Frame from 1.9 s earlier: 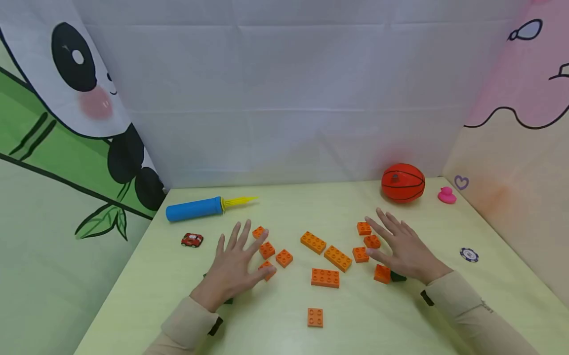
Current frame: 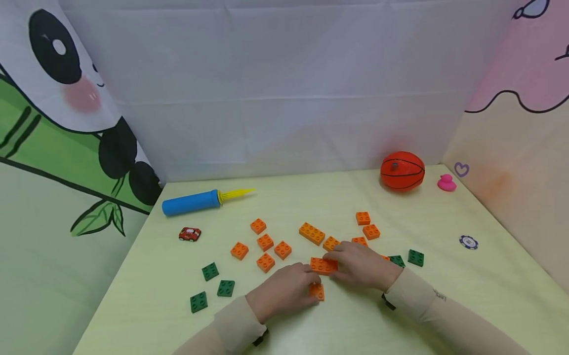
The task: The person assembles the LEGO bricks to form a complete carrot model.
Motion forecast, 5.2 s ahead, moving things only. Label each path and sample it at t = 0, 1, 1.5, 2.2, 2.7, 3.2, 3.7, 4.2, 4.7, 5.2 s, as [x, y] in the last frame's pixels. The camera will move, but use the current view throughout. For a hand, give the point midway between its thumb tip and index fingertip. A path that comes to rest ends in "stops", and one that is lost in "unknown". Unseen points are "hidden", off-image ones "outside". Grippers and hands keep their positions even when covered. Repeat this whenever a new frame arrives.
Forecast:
long orange brick: [324, 265] [317, 283] stops
long yellow-orange brick: [332, 244] [332, 244] [332, 244] [332, 244] [332, 244] [334, 246] [337, 248] [338, 271] stops
left hand: [311, 294] [302, 285] [304, 286] [305, 285] stops
right hand: [319, 267] [313, 283] [314, 285] [316, 285] [316, 275] [324, 248] [328, 248] [325, 272] [321, 276] [322, 277]

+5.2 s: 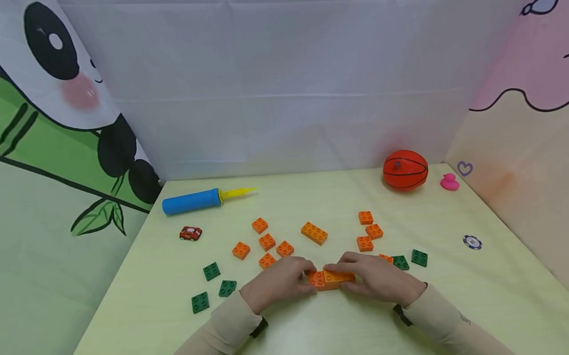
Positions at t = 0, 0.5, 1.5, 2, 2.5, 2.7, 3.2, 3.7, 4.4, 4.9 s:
long yellow-orange brick: [314, 233] [314, 233] [316, 234] [318, 237] [314, 242] [307, 254] [307, 274] stops
left hand: [309, 282] [310, 281] [307, 237] [309, 237] [307, 243] [303, 254] [305, 275] stops
right hand: [325, 278] [325, 277] [323, 276] [324, 276] [323, 276] [323, 275] [323, 274] [323, 274] [323, 273] [342, 260]

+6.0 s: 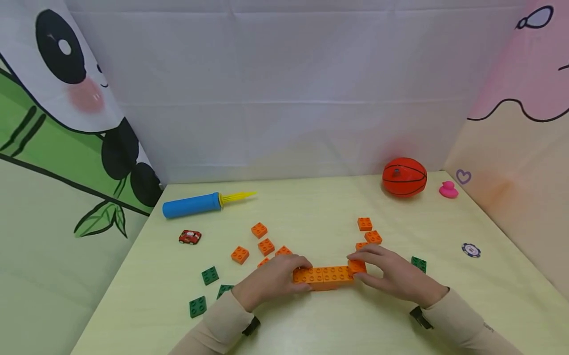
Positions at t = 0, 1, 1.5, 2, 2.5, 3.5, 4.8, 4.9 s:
small orange square brick: [357, 266] [346, 269] [346, 270] [344, 269] [344, 271] [346, 273] [349, 269] [349, 270]
small orange square brick: [361, 246] [361, 246] [361, 246] [361, 246] [363, 250] [339, 253] [333, 270] [332, 270]
right hand: [343, 267] [333, 271] [332, 271] [336, 264] [352, 250] [325, 254] [319, 273] [319, 273]

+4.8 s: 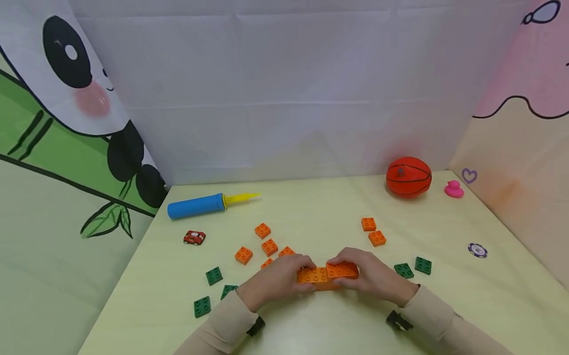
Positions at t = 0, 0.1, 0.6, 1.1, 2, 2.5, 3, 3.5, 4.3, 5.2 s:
small orange square brick: [286, 251] [286, 251] [286, 251] [288, 252] [291, 254] [316, 269] stops
small orange square brick: [267, 262] [267, 262] [267, 262] [267, 262] [267, 262] [267, 262] [267, 262] [267, 262] [272, 271] [298, 268]
left hand: [308, 279] [307, 279] [308, 279] [301, 264] [288, 256] [310, 268] [315, 270] [316, 271] [276, 274] [295, 268]
right hand: [322, 273] [322, 273] [334, 271] stops

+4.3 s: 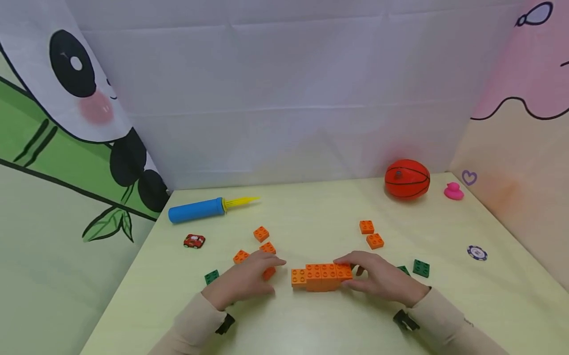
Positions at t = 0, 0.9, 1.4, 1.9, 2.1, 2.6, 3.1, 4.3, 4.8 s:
small orange square brick: [269, 273] [294, 271] [298, 272] [298, 271] [298, 271] [298, 271] [298, 272] hidden hidden
small orange square brick: [240, 256] [240, 256] [240, 256] [240, 256] [240, 256] [240, 256] [244, 257] [331, 261] [335, 262]
left hand: [273, 276] [291, 270] [296, 270] [297, 270] [298, 270] [259, 254] [241, 255] [328, 261] [332, 262]

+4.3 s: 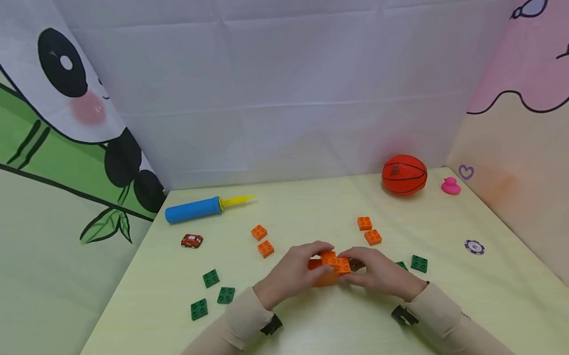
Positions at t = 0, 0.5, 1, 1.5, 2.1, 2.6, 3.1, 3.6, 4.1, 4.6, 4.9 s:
small orange square brick: [266, 248] [266, 248] [266, 248] [266, 248] [269, 248] [292, 247] [318, 261] stops
left hand: [326, 258] [330, 259] [330, 263] [317, 252] [263, 249] [290, 246] [314, 261] [313, 263] [308, 262] [293, 265] [293, 265]
right hand: [329, 268] [329, 269] [328, 268] [329, 267] [331, 268] [330, 268] [329, 269] [328, 268] [329, 269] [340, 262] [358, 238]

